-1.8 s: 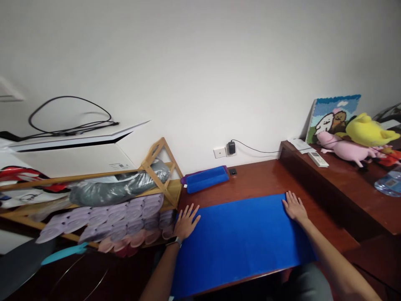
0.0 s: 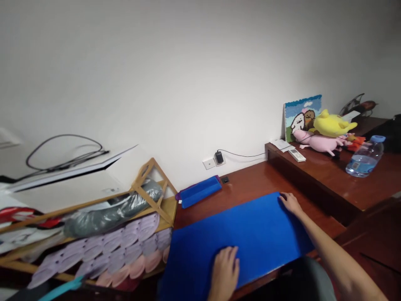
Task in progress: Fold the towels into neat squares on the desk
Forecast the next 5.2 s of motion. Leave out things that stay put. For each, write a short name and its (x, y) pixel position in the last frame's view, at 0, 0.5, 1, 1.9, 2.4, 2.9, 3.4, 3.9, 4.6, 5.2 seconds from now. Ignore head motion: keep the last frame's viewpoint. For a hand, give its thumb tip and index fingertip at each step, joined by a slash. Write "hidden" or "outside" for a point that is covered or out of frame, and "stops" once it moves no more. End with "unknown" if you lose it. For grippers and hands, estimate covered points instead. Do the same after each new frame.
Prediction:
blue towel: (238, 240) (237, 233) (223, 249) (202, 266) (199, 261) (171, 268) (185, 245) (223, 253) (238, 253) (235, 252)
right hand: (282, 197)/(282, 194) (276, 194)/(277, 193) (260, 182)/(258, 182) (178, 237)/(174, 239) (172, 244)/(168, 248) (175, 215)/(176, 213) (220, 189)/(218, 184) (257, 190)/(254, 184) (286, 191)/(282, 184) (240, 218)/(238, 212)

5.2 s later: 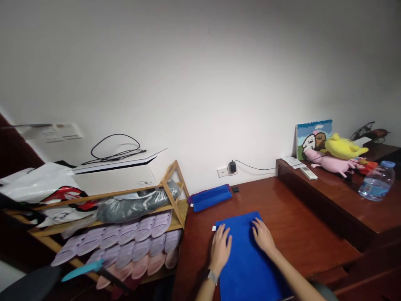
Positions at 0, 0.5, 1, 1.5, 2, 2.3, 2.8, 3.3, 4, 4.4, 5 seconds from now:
blue towel: (246, 258) (246, 249) (244, 251) (242, 257) (243, 252) stops
left hand: (229, 233)/(230, 226) (236, 243)/(230, 238) (235, 251)/(231, 239) (254, 231)/(253, 222) (242, 226)/(239, 216) (220, 226)/(217, 218) (240, 227)/(240, 217) (223, 230)/(220, 220) (244, 228)/(243, 218) (220, 229)/(218, 220) (243, 252)/(241, 237)
right hand: (252, 225)/(249, 220) (251, 228)/(250, 217) (257, 230)/(258, 218) (255, 226)/(257, 218) (254, 225)/(256, 215) (253, 224)/(256, 214) (251, 223)/(255, 213) (251, 223)/(255, 213) (248, 225)/(249, 215) (248, 224)/(250, 214) (247, 246)/(248, 233)

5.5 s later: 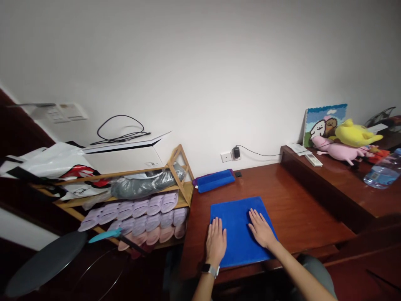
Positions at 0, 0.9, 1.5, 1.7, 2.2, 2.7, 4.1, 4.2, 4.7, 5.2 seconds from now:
left hand: (226, 230)/(223, 218) (223, 242)/(218, 228) (242, 214)/(242, 205) (251, 208)/(251, 201) (224, 207)/(223, 199) (220, 208)/(219, 200) (232, 216)/(230, 206) (241, 221)/(240, 211) (220, 227)/(217, 217) (246, 240)/(245, 227)
right hand: (249, 224)/(249, 212) (260, 233)/(262, 220) (252, 205)/(253, 197) (252, 206)/(254, 198) (252, 205)/(256, 197) (252, 205)/(255, 197) (250, 208)/(252, 198) (249, 216)/(249, 205) (248, 223)/(249, 212) (247, 238)/(246, 225)

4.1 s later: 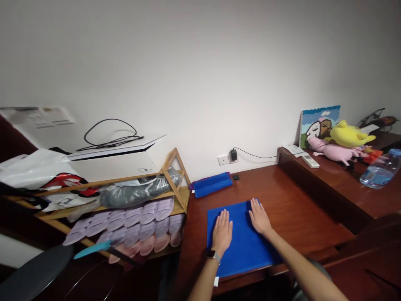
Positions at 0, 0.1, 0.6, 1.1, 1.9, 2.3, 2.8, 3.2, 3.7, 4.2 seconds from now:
left hand: (230, 222)/(228, 211) (240, 227)/(238, 216) (219, 234)/(215, 223) (245, 248)/(245, 233) (223, 248)/(220, 234) (254, 217)/(252, 206) (219, 214)/(218, 205) (220, 215)/(218, 206) (220, 214)/(218, 207) (227, 214)/(226, 206)
right hand: (249, 212)/(251, 202) (248, 221)/(248, 209) (247, 228)/(248, 217) (247, 245)/(245, 230) (258, 230)/(259, 218) (255, 224)/(256, 214) (251, 220)/(253, 211) (244, 208)/(245, 200) (248, 209)/(251, 200) (248, 209)/(250, 201)

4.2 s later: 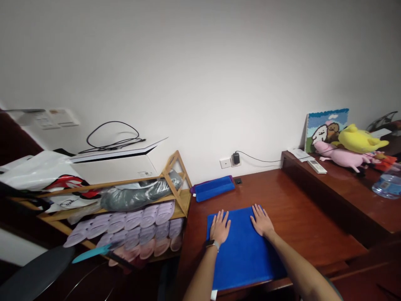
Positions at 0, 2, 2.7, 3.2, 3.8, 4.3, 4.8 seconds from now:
blue towel: (243, 245) (242, 248) (266, 292) (277, 202) (277, 201) (274, 197) (274, 185)
left hand: (229, 220)/(228, 211) (207, 290)/(212, 280) (202, 268)/(207, 259) (238, 179)/(238, 179) (254, 223)/(258, 220) (209, 217)/(209, 212) (210, 218)/(210, 213)
right hand: (251, 215)/(253, 206) (287, 273)/(278, 266) (335, 262)/(320, 248) (308, 171)/(304, 172) (309, 216)/(304, 214) (260, 203)/(263, 195) (264, 192)/(266, 185)

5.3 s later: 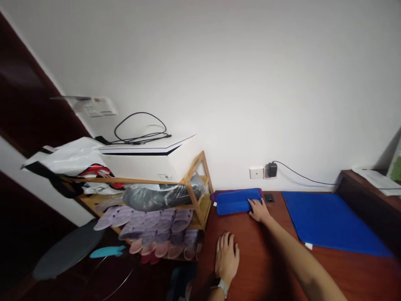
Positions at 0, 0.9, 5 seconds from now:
blue towel: (238, 201) (250, 299) hidden
left hand: (233, 246)/(234, 235) outside outside
right hand: (251, 211)/(248, 199) outside/(262, 292) unknown

